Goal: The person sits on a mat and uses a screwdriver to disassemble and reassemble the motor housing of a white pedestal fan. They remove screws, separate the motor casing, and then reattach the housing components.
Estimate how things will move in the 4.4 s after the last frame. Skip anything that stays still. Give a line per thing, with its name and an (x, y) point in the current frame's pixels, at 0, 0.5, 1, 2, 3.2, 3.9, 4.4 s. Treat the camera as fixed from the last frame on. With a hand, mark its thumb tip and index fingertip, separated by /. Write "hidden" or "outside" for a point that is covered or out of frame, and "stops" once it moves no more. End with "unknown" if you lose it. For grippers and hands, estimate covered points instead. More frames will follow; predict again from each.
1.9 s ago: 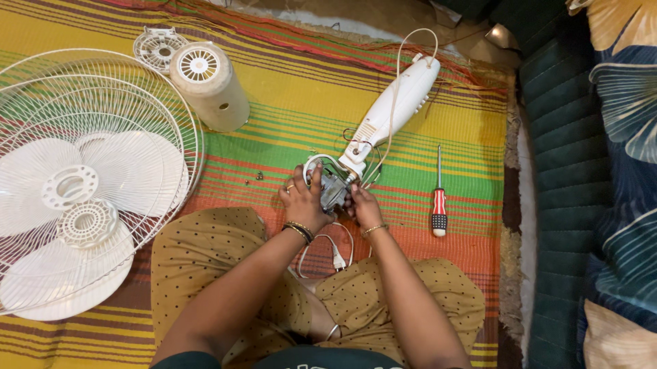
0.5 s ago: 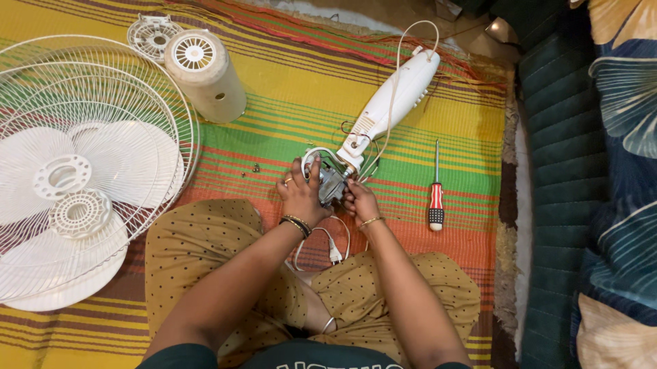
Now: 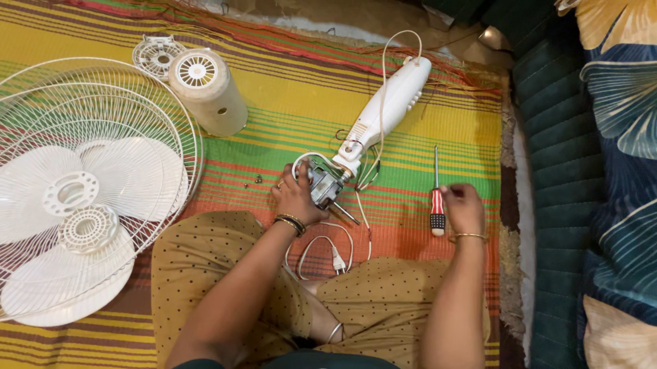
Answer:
screwdriver with stars-and-stripes handle: (436, 195) (445, 190) (393, 204) (384, 200) (375, 206) (366, 210) (375, 203)
left hand: (326, 216)/(302, 158) (328, 208)/(295, 151) (319, 200)/(284, 145) (318, 201)/(284, 146) (316, 200)/(280, 145) stops
right hand: (436, 189)/(448, 190) (434, 198)/(436, 196) (416, 225)/(415, 202) (409, 221)/(406, 199) (393, 234)/(391, 209) (380, 243)/(378, 218) (392, 230)/(394, 205)

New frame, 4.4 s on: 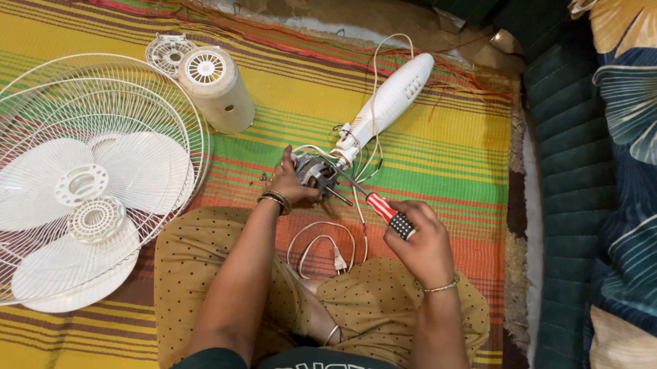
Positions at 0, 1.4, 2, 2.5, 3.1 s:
screwdriver with stars-and-stripes handle: (374, 200) (373, 199) (375, 197) (387, 193) (386, 194)
right hand: (390, 228)/(394, 203) (389, 227)/(392, 203) (389, 218)/(407, 197) (411, 197)/(427, 198) (419, 197)/(422, 218)

